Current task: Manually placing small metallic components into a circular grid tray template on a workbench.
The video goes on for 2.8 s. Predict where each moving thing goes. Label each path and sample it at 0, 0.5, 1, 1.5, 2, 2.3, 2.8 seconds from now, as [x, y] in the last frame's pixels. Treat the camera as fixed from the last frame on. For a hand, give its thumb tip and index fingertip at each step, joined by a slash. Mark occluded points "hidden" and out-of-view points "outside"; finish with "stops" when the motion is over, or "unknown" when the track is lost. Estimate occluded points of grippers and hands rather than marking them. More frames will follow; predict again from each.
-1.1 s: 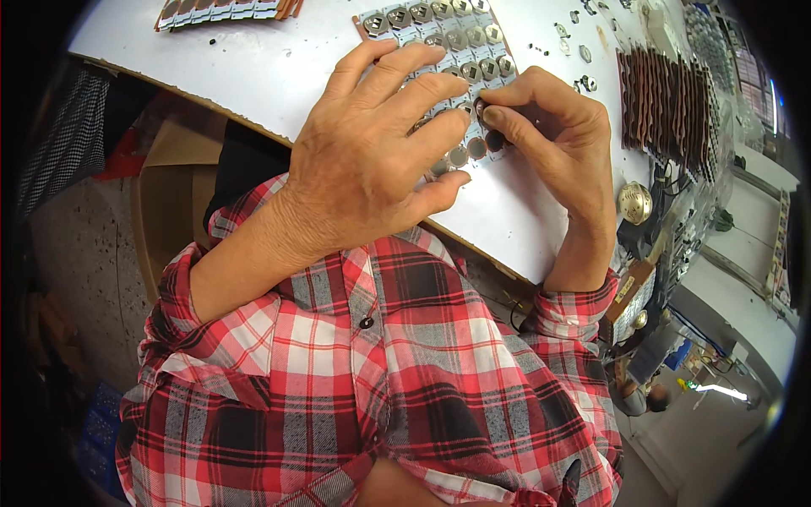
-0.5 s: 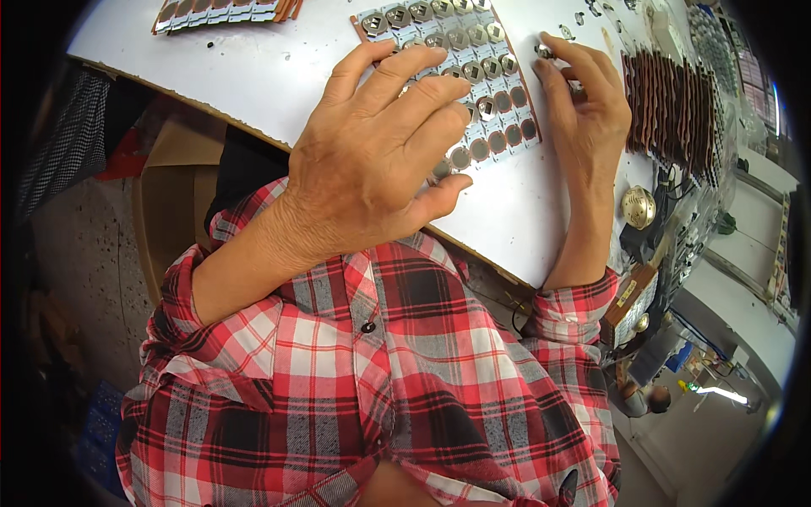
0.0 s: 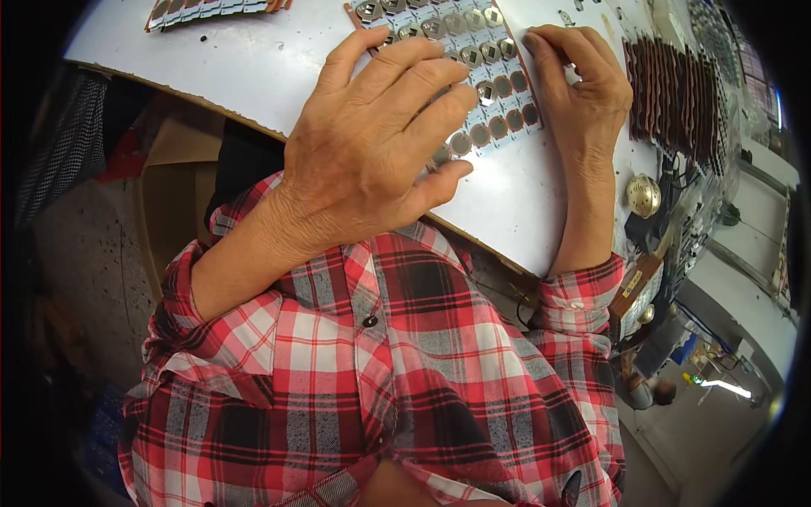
small silver metal dome: [528, 60] [509, 89] stops
left hand: [443, 163]/[469, 101] [440, 164]/[487, 106] [441, 162]/[495, 107] [441, 166]/[486, 104] stops
right hand: [539, 39]/[539, 30] [525, 78]/[514, 67] [520, 85]/[515, 72] [512, 89]/[510, 73] [512, 101]/[509, 90] [515, 94]/[509, 86] [572, 60]/[570, 49]

